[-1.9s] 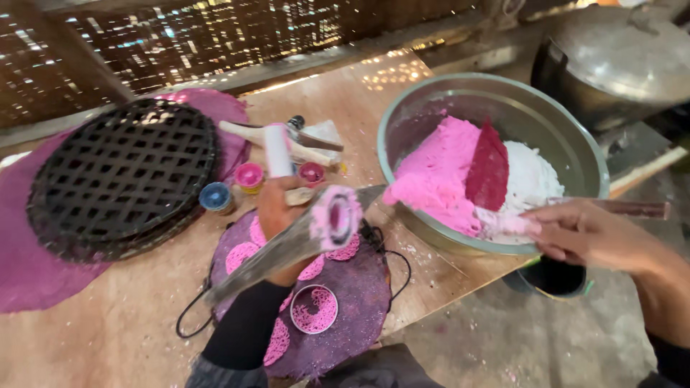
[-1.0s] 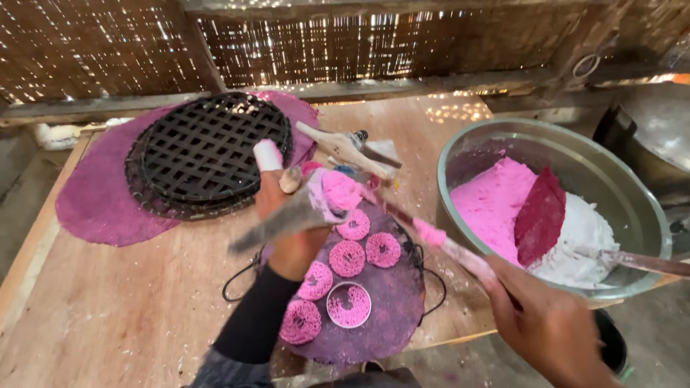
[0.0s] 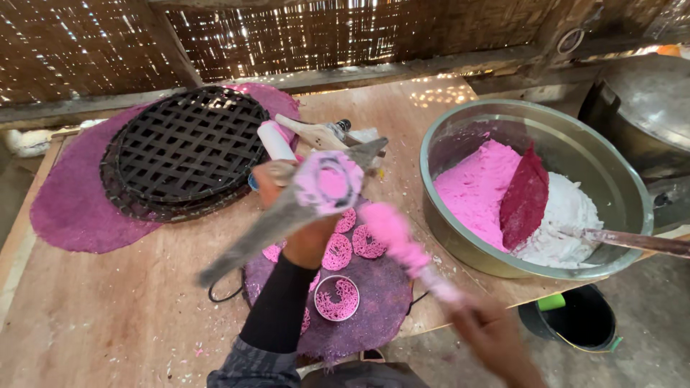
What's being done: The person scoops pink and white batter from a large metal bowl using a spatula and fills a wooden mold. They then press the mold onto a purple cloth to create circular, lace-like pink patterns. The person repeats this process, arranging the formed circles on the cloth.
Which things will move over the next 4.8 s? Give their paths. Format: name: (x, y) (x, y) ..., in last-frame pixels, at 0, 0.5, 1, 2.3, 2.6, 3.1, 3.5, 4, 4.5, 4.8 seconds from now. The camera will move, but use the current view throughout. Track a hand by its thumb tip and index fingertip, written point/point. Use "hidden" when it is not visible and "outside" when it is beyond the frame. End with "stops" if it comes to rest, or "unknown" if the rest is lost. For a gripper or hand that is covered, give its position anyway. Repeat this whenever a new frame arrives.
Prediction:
spatula with pink batter: (433, 280) (512, 227) stops
dark wooden press mold with red nozzle: (323, 185) (261, 221) (334, 252) (362, 273) (344, 279) (333, 286) (324, 300) (364, 281) (290, 289) (284, 292)
wooden plunger with white peg: (287, 167) (367, 277) (452, 235) (386, 252) (361, 258) (352, 270) (341, 281) (390, 261) (293, 254) (282, 256)
left hand: (343, 177)/(311, 173) (281, 237)/(303, 232) (355, 258)/(338, 236) (230, 246)/(271, 175) (219, 218)/(254, 227) (239, 227)/(250, 253) (228, 237)/(237, 259) (254, 269)/(286, 226) (315, 284)/(292, 252) (306, 286)/(286, 262)
right hand: (458, 300)/(457, 307) (417, 250)/(375, 260) (443, 255)/(432, 237) (430, 270)/(404, 296) (409, 267)/(408, 296) (388, 280)/(403, 289) (373, 286)/(399, 304) (416, 281)/(429, 300) (351, 302)/(354, 283) (349, 312)/(354, 292)

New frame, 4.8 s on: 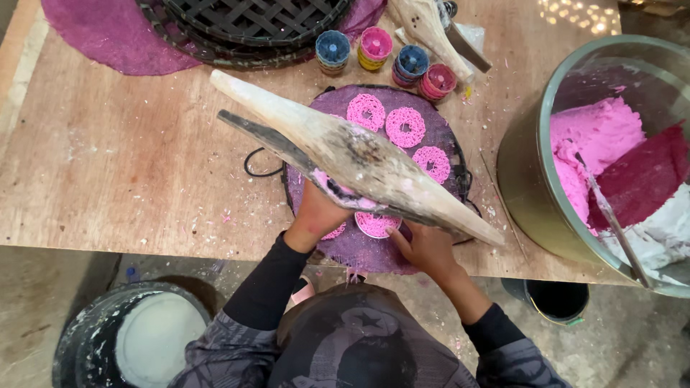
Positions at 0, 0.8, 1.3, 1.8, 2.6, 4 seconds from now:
dark wooden press mold with red nozzle: (347, 194) (341, 179) (464, 192) (424, 204) (429, 201) (397, 186)
wooden plunger with white peg: (358, 154) (353, 140) (504, 180) (448, 194) (444, 187) (418, 157)
white ring mold: (377, 219) (424, 216) (417, 211) stops
left hand: (374, 198)/(359, 162) (374, 193)/(360, 162) (444, 204)/(459, 131) (357, 91)/(363, 125) (369, 104)/(364, 131) (434, 193)/(425, 151)
right hand: (391, 232)/(400, 215) (413, 234)/(446, 199) (499, 247)/(491, 246) (468, 217)/(459, 231) (467, 215)/(482, 233) (448, 233)/(449, 216)

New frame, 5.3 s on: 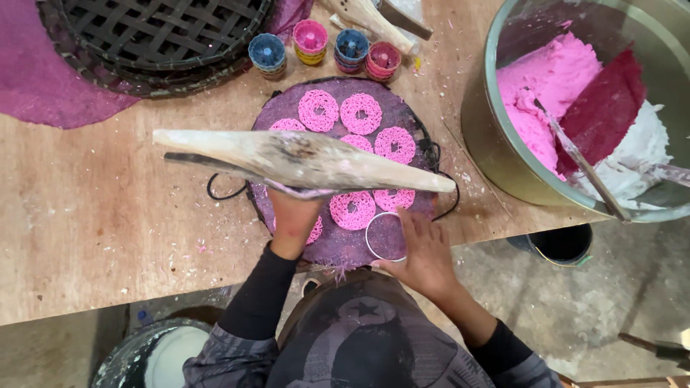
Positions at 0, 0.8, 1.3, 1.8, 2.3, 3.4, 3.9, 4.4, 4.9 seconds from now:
spatula with pink batter: (579, 158) (579, 158) (579, 158) (579, 158) (579, 158) (593, 119) (603, 168) (669, 221) (634, 247)
dark wooden press mold with red nozzle: (296, 190) (409, 232) (388, 230) (337, 233) (381, 202) (421, 189) (432, 170) (496, 141) (473, 109)
wooden plunger with white peg: (302, 158) (466, 213) (664, 197) (416, 149) (371, 130) (404, 110) (414, 99) (464, 89) (432, 42)
left hand: (334, 182)/(311, 157) (396, 226)/(405, 209) (406, 253)/(410, 218) (361, 187)/(349, 152) (368, 149)/(368, 157) (417, 150)/(390, 135) (429, 132)/(401, 116) (501, 122)/(488, 113) (486, 117)/(482, 92)
right hand: (381, 259)/(405, 206) (452, 160)/(475, 129) outside (431, 209)/(422, 197) (417, 240)/(418, 234) (594, 131)/(597, 134) (595, 170)/(602, 178) (679, 230)/(684, 218) (612, 253)/(629, 236)

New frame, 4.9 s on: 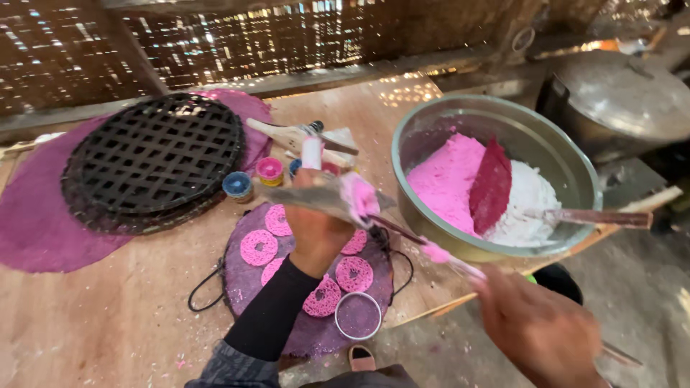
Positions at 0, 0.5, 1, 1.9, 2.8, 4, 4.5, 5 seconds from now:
spatula with pink batter: (464, 267) (440, 277) (491, 219) stops
dark wooden press mold with red nozzle: (354, 200) (331, 190) (250, 232) (353, 318) (375, 233) (271, 321) (268, 341) (290, 332)
wooden plunger with white peg: (312, 167) (299, 166) (356, 293) (384, 298) (414, 229) (294, 288) (281, 310) (293, 303)
round tray with purple cloth and pink circles: (308, 272) (308, 272) (308, 272) (308, 272) (305, 271) (272, 269) stops
left hand: (366, 204)/(354, 189) (287, 180)/(303, 171) (285, 253)/(291, 244) (366, 340)/(348, 319) (320, 370)/(324, 352) (84, 316)/(162, 251) (129, 321)/(161, 327) (169, 314)/(187, 325)
right hand: (472, 279)/(478, 263) (457, 284)/(462, 280) (391, 251)/(344, 245) (377, 336)/(387, 263) (421, 287)/(387, 257) (350, 288)/(350, 318) (320, 306)/(332, 321) (324, 299)/(351, 312)

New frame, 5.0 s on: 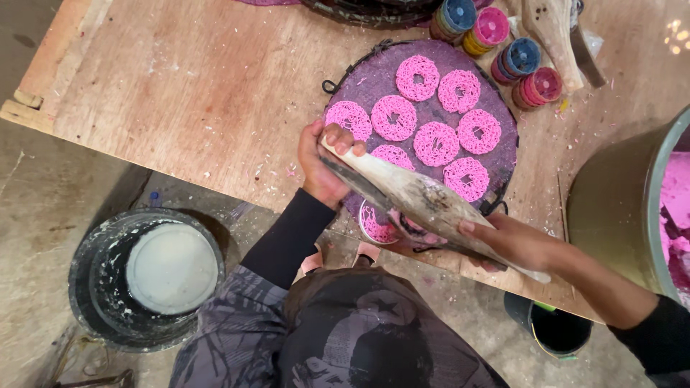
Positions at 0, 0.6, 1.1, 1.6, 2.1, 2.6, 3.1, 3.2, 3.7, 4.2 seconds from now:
dark wooden press mold with red nozzle: (408, 223) (373, 215) (405, 204) (347, 185) (290, 180) (331, 184) (493, 136) (521, 127) (646, 90) (632, 89)
wooden plunger with white peg: (429, 202) (397, 198) (437, 196) (367, 149) (298, 143) (354, 161) (509, 135) (623, 85) (636, 59) (612, 76)
white ring mold: (381, 223) (381, 223) (381, 223) (381, 223) (391, 212) (520, 248) (510, 249) stops
pale wooden press with black nozzle: (551, 24) (551, 24) (551, 24) (551, 24) (551, 24) (551, 24) (551, 24) (551, 24) (551, 24) (554, 7)
left hand: (315, 120)/(324, 143) (282, 105)/(292, 130) (314, 94)/(347, 106) (387, 188)/(377, 150) (323, 180)/(309, 151) (374, 186)/(363, 155) (417, 181)/(398, 134) (382, 167)/(361, 142) (306, 189)/(292, 178) (341, 186)/(328, 173)
right hand: (461, 222)/(466, 250) (425, 223)/(442, 247) (464, 229)/(472, 242) (412, 251)/(404, 208) (410, 240)/(407, 169) (530, 230)/(556, 199) (502, 200)/(521, 163) (580, 145)/(603, 122) (576, 70)/(624, 50) (550, 40)/(580, 33)

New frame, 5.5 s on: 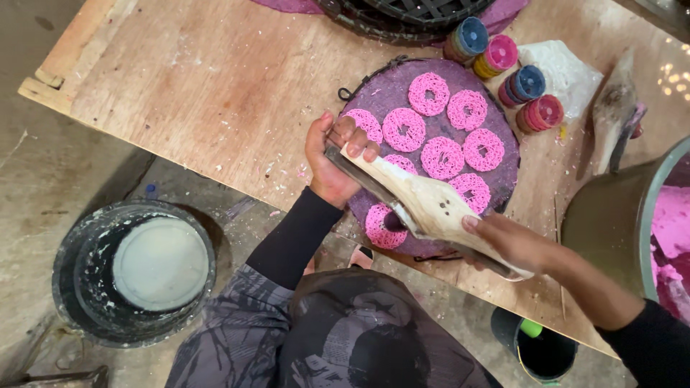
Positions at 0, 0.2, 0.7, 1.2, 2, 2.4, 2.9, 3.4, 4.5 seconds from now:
pale wooden press with black nozzle: (434, 209) (425, 208) (451, 188) (433, 180) (480, 218) (490, 219) (522, 207) (519, 185) (500, 154)
left hand: (323, 113)/(337, 139) (313, 113)/(326, 140) (319, 77)/(349, 110) (321, 85)/(337, 112) (391, 113)/(400, 140) (409, 105)/(419, 136) (455, 94)/(460, 119) (438, 71)/(450, 98) (468, 170)/(495, 97)
right hand: (464, 219)/(476, 262) (458, 217)/(468, 260) (478, 202)/(470, 215) (460, 187)/(469, 216) (499, 232)/(501, 258) (510, 235)/(511, 244) (538, 223)/(542, 258) (530, 202)/(528, 206) (527, 176)/(525, 185)

